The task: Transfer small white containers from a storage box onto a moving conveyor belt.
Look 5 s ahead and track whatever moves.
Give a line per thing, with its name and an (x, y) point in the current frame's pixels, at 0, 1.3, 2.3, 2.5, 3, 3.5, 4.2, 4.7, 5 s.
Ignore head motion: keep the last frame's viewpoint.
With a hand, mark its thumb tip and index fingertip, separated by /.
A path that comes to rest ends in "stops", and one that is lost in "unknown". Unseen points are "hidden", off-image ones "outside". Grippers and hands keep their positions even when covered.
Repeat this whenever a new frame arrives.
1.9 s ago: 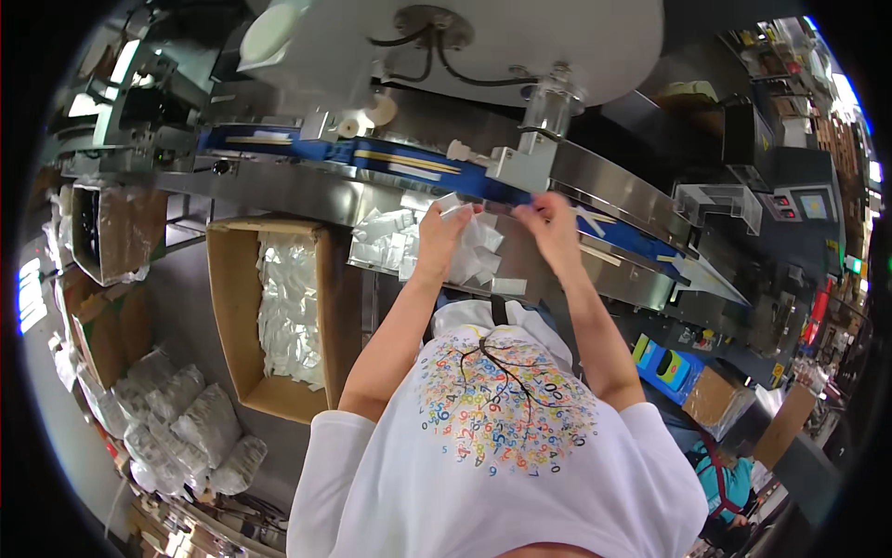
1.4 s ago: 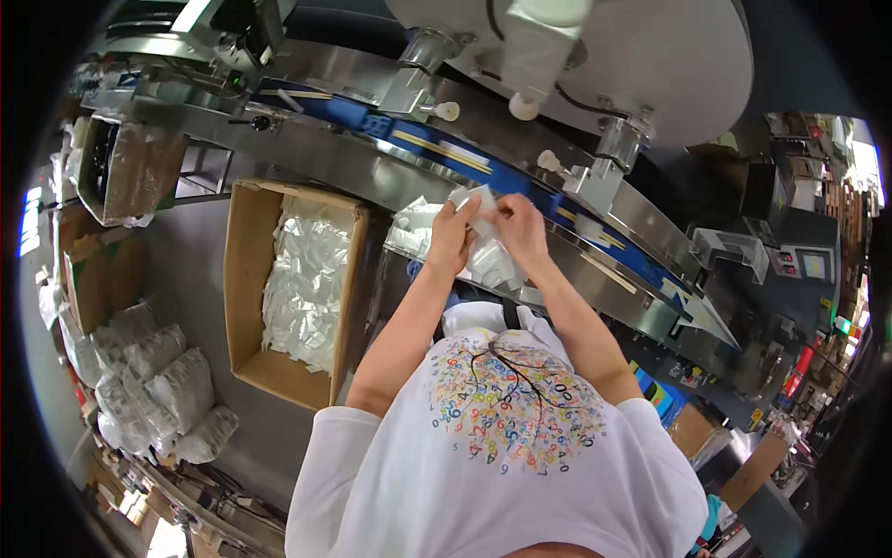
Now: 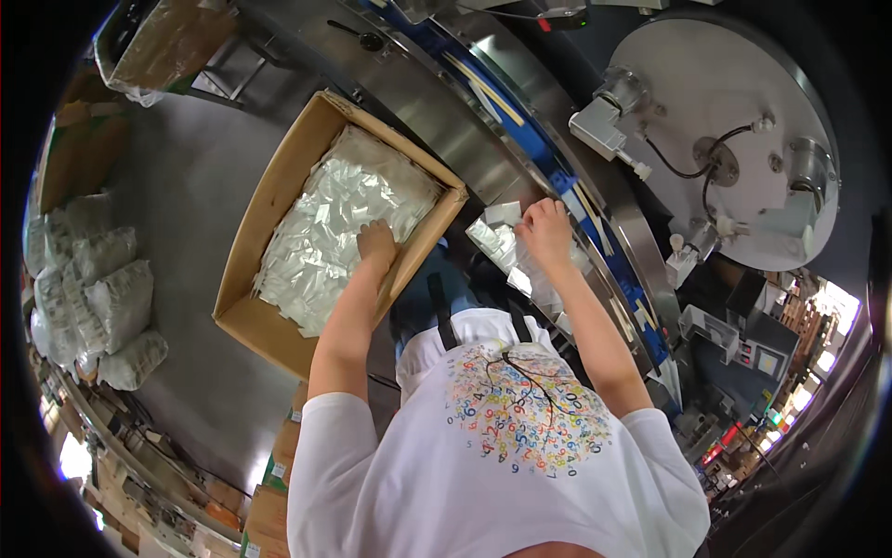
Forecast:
bunch of small white packets: hidden (360, 253) (358, 221) (504, 217) (558, 251) (576, 265) (554, 229) (500, 204) hidden
left hand: (397, 244)/(384, 232) (385, 269)/(364, 263) (371, 224)/(349, 210) (504, 237)/(502, 228) (563, 256)/(563, 254) (577, 286)/(570, 270) (554, 231)/(552, 227) (514, 211)/(513, 200) (500, 216)/(483, 190)
right hand: (521, 224)/(528, 214) (536, 163)/(541, 153) (628, 280)/(642, 285) (579, 253)/(583, 248) (590, 270)/(589, 270) (615, 274)/(618, 269) (573, 238)/(573, 237) (541, 198)/(555, 197) (519, 193)/(522, 188)

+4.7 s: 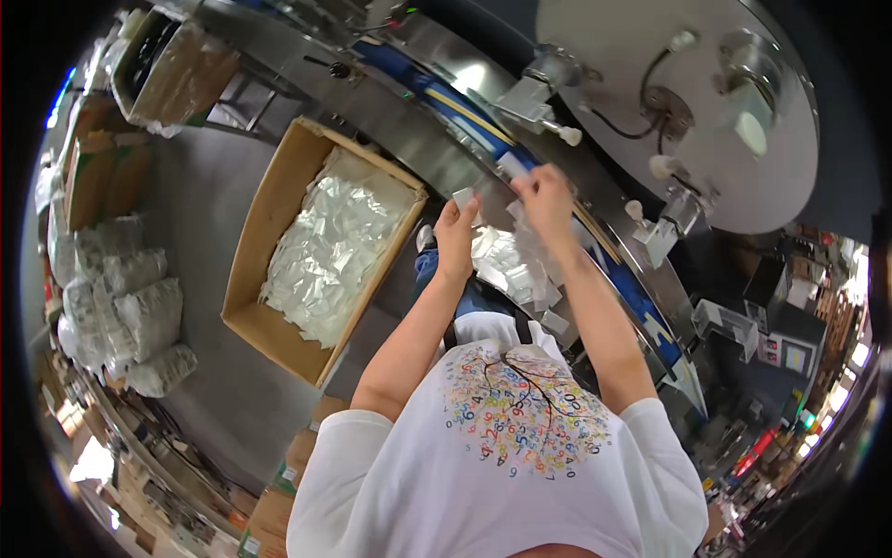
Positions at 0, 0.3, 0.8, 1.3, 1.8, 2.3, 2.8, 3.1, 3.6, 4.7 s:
bunch of small white packets: hidden hidden hidden (364, 202) (334, 209) (408, 206) (505, 216) (507, 220) (491, 223) (480, 216)
small white packet: hidden hidden (456, 231) (497, 146) hidden hidden hidden hidden hidden hidden
small white packet: hidden hidden hidden hidden (510, 160) (475, 130) hidden hidden hidden hidden
small white packet: hidden hidden hidden hidden hidden hidden hidden (538, 202) (539, 172) hidden
left hand: (478, 207)/(479, 197) (465, 213)/(449, 191) (388, 208)/(354, 198) (385, 197)/(369, 201) (341, 212)/(340, 217) (410, 219)/(416, 214) (503, 228)/(505, 225) (510, 233)/(509, 227) (499, 227)/(498, 235) (484, 213)/(484, 205)
right hand: (510, 193)/(525, 191) (481, 189)/(485, 184) (467, 237)/(473, 225) (498, 197)/(498, 183) (523, 173)/(531, 166) (419, 225)/(431, 204) (583, 217)/(592, 211) (551, 223)/(555, 225) (542, 178)/(551, 176) (537, 168)/(534, 177)

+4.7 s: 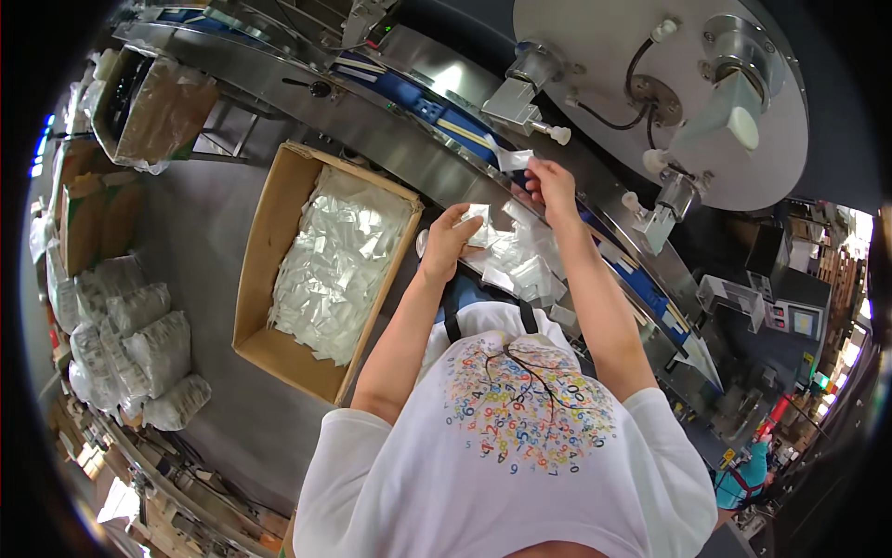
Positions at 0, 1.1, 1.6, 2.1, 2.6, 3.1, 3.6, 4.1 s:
bunch of small white packets: hidden hidden hidden hidden (378, 232) (409, 232) (471, 198) (479, 203)
left hand: (481, 216)/(479, 207) (486, 221)/(492, 208) (424, 207)/(394, 180) (402, 244)/(385, 232) (385, 240)/(376, 233) (391, 228)/(394, 222) (476, 202)/(478, 198) (481, 201)/(483, 198)
right hand: (528, 165)/(526, 173) (505, 186)/(514, 178) (510, 187)/(517, 172) (516, 215)/(524, 216) (482, 233)/(496, 231) (470, 187)/(476, 176) (549, 183)/(561, 180) (536, 194)/(549, 186)

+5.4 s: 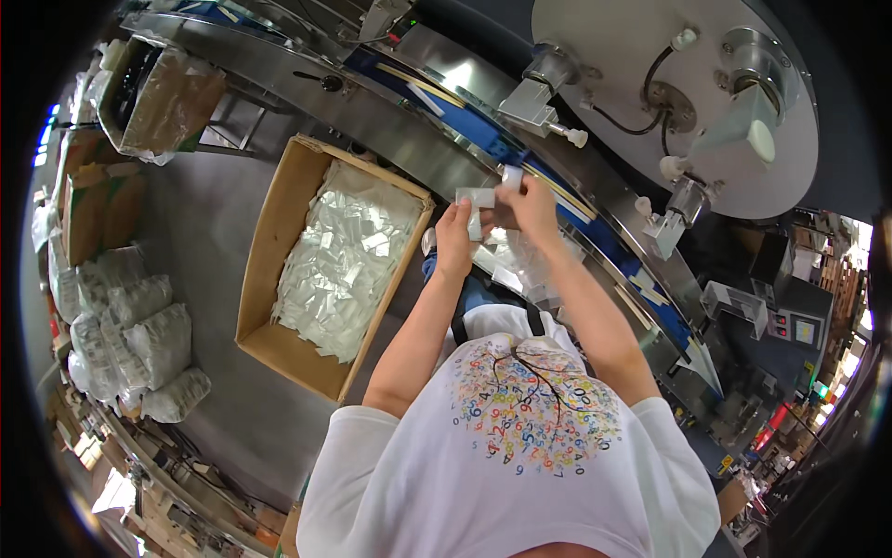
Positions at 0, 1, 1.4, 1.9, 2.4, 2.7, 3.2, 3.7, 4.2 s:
bunch of small white packets: hidden hidden hidden (376, 216) (347, 229) (339, 246) (459, 216) (487, 223) (488, 228)
small white packet: hidden (471, 156) (504, 141) hidden hidden hidden hidden hidden hidden
small white packet: hidden hidden (495, 234) (491, 137) (468, 120) hidden hidden hidden hidden
small white packet: hidden hidden hidden hidden (500, 226) (540, 175) (492, 152) hidden hidden
left hand: (464, 201)/(478, 202) (406, 196)/(393, 187) (395, 234)/(359, 215) (396, 218)/(365, 218) (364, 224)/(353, 228) (328, 244)/(321, 247) (454, 214)/(452, 203) (492, 220)/(490, 208) (494, 226)/(492, 215)
right hand: (497, 186)/(511, 181) (469, 175)/(474, 170) (501, 229)/(504, 221) (495, 141)/(512, 139) (506, 225)/(514, 219) (545, 170)/(554, 169) (500, 176)/(509, 154) (556, 197)/(561, 199) (523, 242)/(533, 226)

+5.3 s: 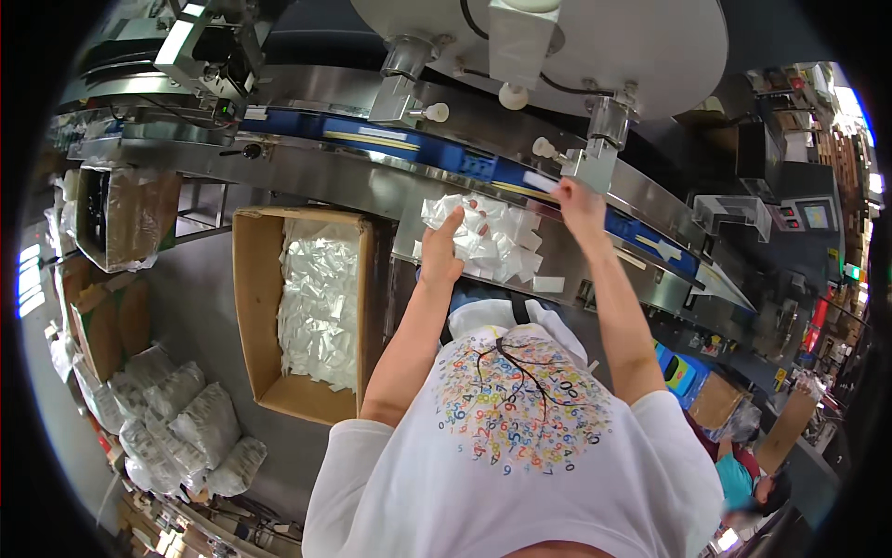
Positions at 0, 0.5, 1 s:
bunch of small white packets: (454, 216) (491, 216) (505, 215)
left hand: (465, 213)/(470, 207) (493, 206)/(501, 199) (530, 230)/(529, 214)
right hand: (554, 193)/(561, 192) (541, 240)/(541, 237) (535, 216)/(536, 210)

